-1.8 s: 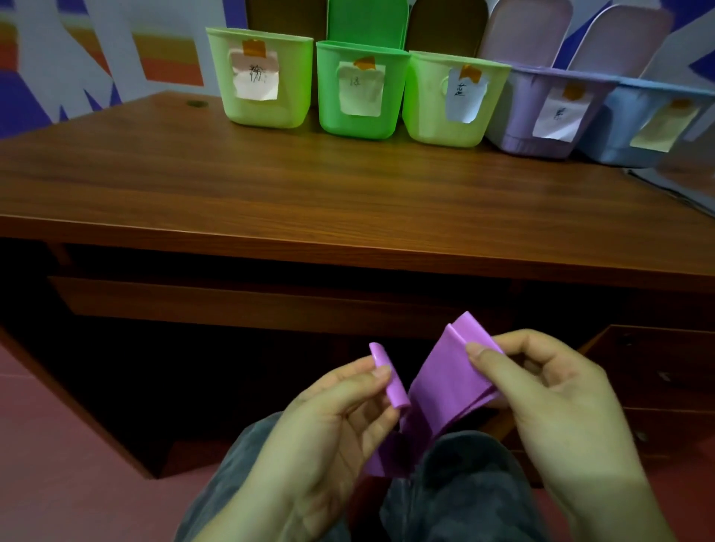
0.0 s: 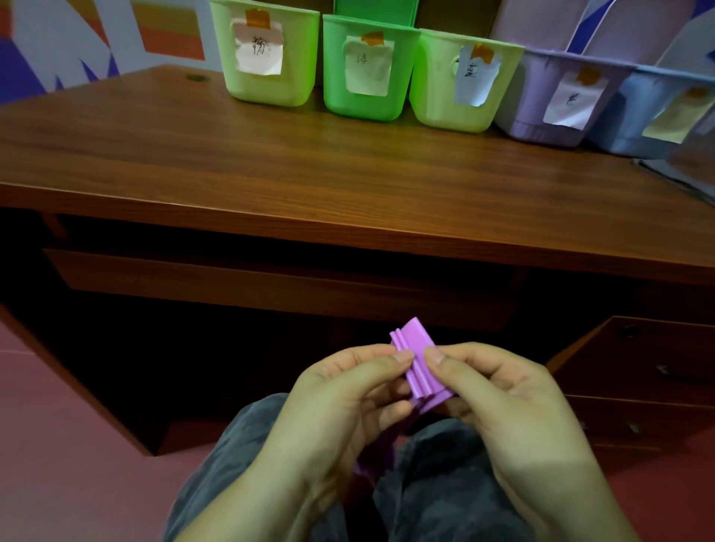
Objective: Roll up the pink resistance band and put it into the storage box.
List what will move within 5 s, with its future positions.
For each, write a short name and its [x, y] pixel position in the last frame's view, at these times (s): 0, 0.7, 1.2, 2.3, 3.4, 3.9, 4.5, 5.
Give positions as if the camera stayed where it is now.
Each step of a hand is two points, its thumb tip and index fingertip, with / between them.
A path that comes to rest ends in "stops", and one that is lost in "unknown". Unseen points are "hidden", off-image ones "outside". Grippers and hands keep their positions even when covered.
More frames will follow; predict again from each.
pink resistance band: [409, 391] [410, 403] [416, 415] [401, 432] [404, 412] [401, 420] [396, 411] [402, 397]
left hand: [418, 363]/[431, 362] [407, 353]/[416, 363] [420, 352]/[430, 355] [429, 363]/[428, 363] [375, 347]/[378, 348] [423, 359]/[412, 357] [372, 350]/[367, 348] [354, 342]/[356, 351]
right hand: [430, 362]/[405, 364] [453, 341]/[452, 326] [428, 355]/[422, 345] [442, 377]/[412, 361] [489, 330]/[483, 325] [406, 357]/[401, 354] [465, 334]/[459, 341] [503, 303]/[497, 309]

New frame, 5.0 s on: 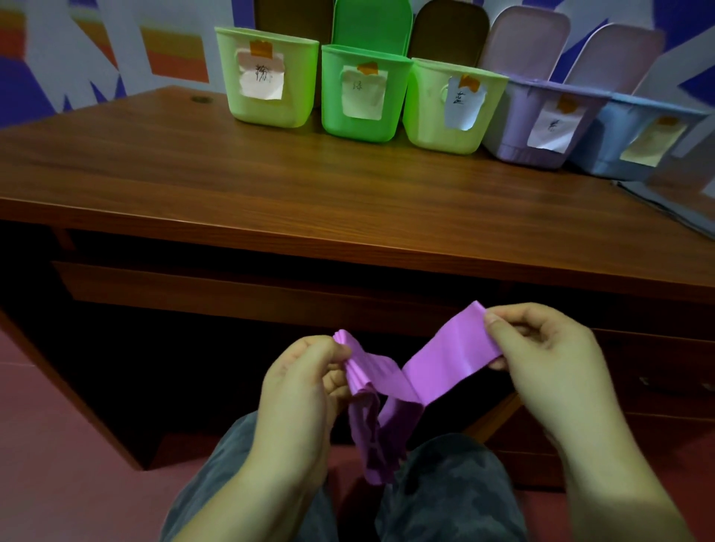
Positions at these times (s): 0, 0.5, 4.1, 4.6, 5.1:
pink resistance band: [391, 402] [385, 413] [392, 410] [261, 385] [300, 371]
left hand: [346, 350]/[348, 358] [389, 347]/[390, 347] unknown
right hand: [486, 314]/[480, 319] [395, 342]/[392, 348] [430, 373]/[401, 383] [497, 355]/[466, 339] [483, 346]/[477, 351]

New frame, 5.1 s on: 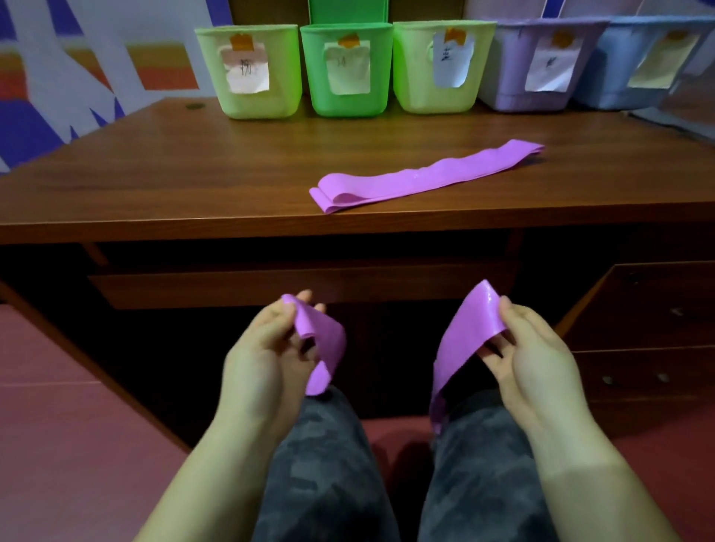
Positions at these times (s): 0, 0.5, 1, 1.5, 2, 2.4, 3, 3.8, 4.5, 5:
pink resistance band: [326, 341] [447, 381] [444, 377] [441, 369] [428, 372] [414, 372] [362, 378] [348, 395] [355, 390] [347, 393]
pink resistance band: [458, 344] [473, 318] hidden hidden hidden hidden hidden hidden hidden hidden
left hand: [294, 300]/[312, 291] [444, 325]/[452, 327] [443, 318]/[446, 316] [435, 317]/[440, 314] [424, 309]/[435, 305] [415, 308]/[424, 302] [369, 300]/[383, 288] [355, 287]/[366, 282] [357, 290]/[369, 277] [351, 280]/[365, 269]
right hand: [500, 296]/[494, 301] [489, 285]/[486, 292] [449, 309]/[445, 301] [440, 312]/[436, 313] [464, 296]/[422, 315] [414, 321]/[406, 314] [375, 302]/[357, 297] [379, 271]/[360, 268] [372, 282]/[358, 287] [381, 270]/[332, 291]

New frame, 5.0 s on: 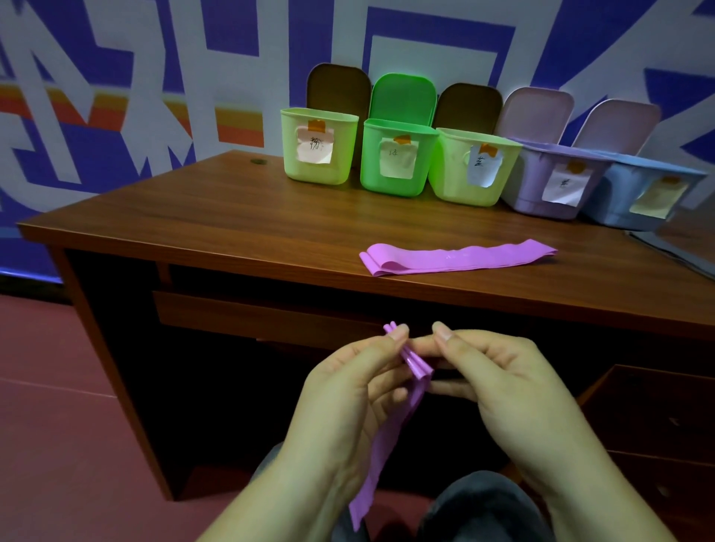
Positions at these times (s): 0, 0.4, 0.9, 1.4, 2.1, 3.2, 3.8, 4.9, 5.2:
pink resistance band: [391, 430] [374, 421] [392, 363] [421, 344] [548, 329] [519, 428] [499, 463] [420, 457] [419, 444]
pink resistance band: [458, 258] [458, 258] [468, 250] [503, 241] [549, 236] [536, 334] [494, 370] [466, 401] [467, 382]
left hand: [409, 337]/[414, 330] [385, 339]/[390, 334] [400, 295]/[389, 252] [408, 274]/[405, 256] [514, 269]/[523, 260] [520, 387]/[533, 354] [498, 425]/[513, 402] [433, 385]/[426, 370] [423, 378]/[424, 378]
right hand: [439, 334]/[398, 343] [382, 307]/[384, 324] [389, 254]/[387, 258] [551, 234]/[553, 216] [564, 226]/[567, 229] [577, 309]/[581, 308] [496, 377]/[506, 367] [506, 344]/[497, 344] [499, 335]/[490, 335]

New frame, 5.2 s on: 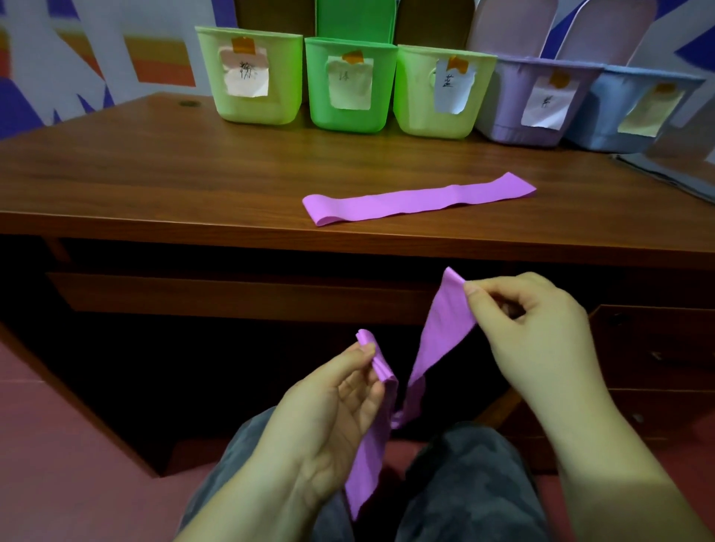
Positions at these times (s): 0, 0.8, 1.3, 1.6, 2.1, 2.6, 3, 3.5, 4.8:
pink resistance band: [374, 430] [398, 372] [409, 395] [412, 390] [413, 397] [367, 412] [332, 397] [330, 368] [375, 342]
left hand: [379, 349]/[377, 352] [395, 342]/[403, 344] [409, 346]/[411, 336] [410, 345]/[411, 336] [415, 341]/[420, 330] [375, 333]/[392, 322] [332, 322]/[327, 325] [323, 274]/[320, 274] [361, 257]/[372, 251]

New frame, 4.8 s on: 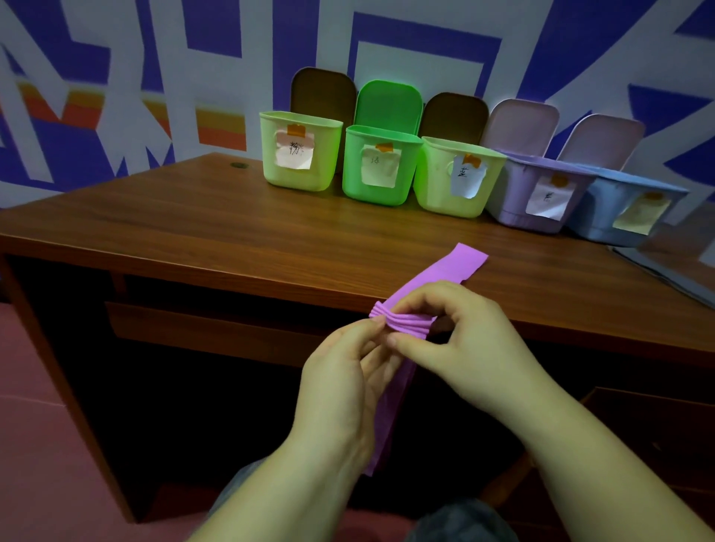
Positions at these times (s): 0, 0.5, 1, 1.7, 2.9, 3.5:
pink resistance band: [391, 397] [415, 373] [442, 314] [476, 310] [434, 329] [458, 311]
left hand: [385, 320]/[395, 317] [443, 264]/[406, 217] [537, 7]/[538, 47] [665, 8]/[655, 105] [519, 328]/[504, 324] [464, 398]/[480, 387]
right hand: [379, 338]/[389, 320] [428, 224]/[430, 220] outside outside [457, 41]/[456, 46] [499, 85]/[501, 96]

